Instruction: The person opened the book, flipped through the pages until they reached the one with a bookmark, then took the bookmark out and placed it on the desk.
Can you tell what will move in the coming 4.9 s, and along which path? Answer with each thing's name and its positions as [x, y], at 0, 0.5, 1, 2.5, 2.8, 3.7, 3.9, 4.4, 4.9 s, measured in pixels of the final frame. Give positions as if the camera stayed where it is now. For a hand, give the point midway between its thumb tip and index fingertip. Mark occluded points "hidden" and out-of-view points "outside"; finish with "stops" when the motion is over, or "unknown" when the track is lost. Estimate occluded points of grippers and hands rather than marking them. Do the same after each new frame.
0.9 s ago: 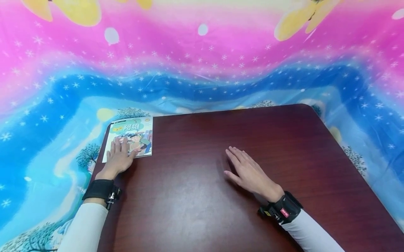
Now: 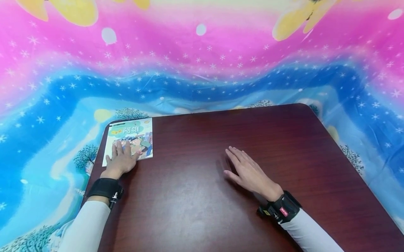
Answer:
illustrated children's book: [129, 141] [136, 146] [147, 150] [184, 163] [187, 165] [190, 167] stops
left hand: [134, 146] [142, 151] [153, 155] [191, 171] [194, 174] [199, 180] [201, 184] [200, 181] [196, 178]

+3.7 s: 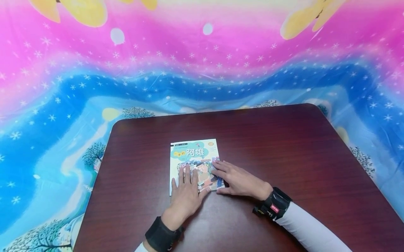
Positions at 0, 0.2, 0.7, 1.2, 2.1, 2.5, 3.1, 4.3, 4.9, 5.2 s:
illustrated children's book: [196, 166] [196, 167] [196, 166] [196, 166] [195, 164] [193, 165] [185, 166] [171, 168] stops
left hand: [204, 179] [206, 183] [205, 181] [201, 178] [194, 173] [188, 174] [164, 174] [165, 188] [169, 187] [173, 185]
right hand: [216, 182] [216, 182] [215, 179] [216, 175] [215, 173] unknown

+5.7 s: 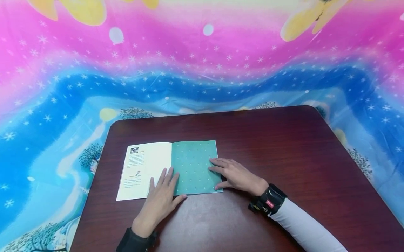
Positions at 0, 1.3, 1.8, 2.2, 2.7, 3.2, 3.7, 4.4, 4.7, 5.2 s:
left hand: [184, 185] [183, 182] [180, 180] [175, 175] [159, 170] [153, 169] [159, 173] [170, 182] [174, 183] [179, 185]
right hand: [214, 179] [214, 164] [218, 161] [214, 173] [214, 177] stops

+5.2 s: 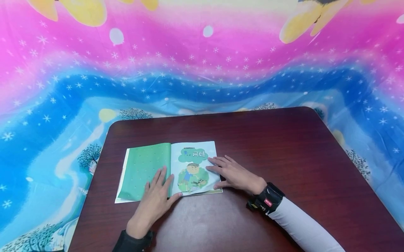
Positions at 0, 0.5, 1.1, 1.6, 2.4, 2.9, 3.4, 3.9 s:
left hand: [179, 185] [182, 186] [183, 186] [180, 184] [178, 182] [175, 180] [170, 174] [163, 171]
right hand: [212, 178] [211, 176] [211, 173] [211, 169] [216, 161] [212, 171] [212, 174] [212, 176]

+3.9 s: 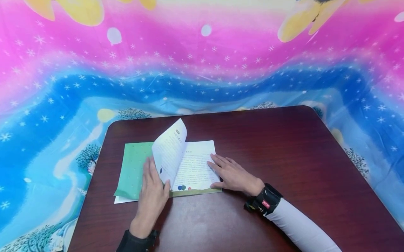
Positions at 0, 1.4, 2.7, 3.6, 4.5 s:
left hand: [162, 171] [171, 179] [181, 184] [178, 181] [170, 177]
right hand: [211, 175] [212, 178] [210, 174] [215, 162] [211, 173]

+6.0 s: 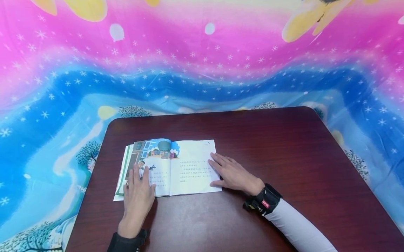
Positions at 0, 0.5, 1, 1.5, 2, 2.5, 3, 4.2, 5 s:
left hand: [152, 178] [151, 180] [157, 179] [168, 178] [178, 183] [178, 183] unknown
right hand: [212, 173] [212, 174] [213, 177] [212, 176] [211, 171] [211, 167] [211, 164] [215, 163] [215, 164]

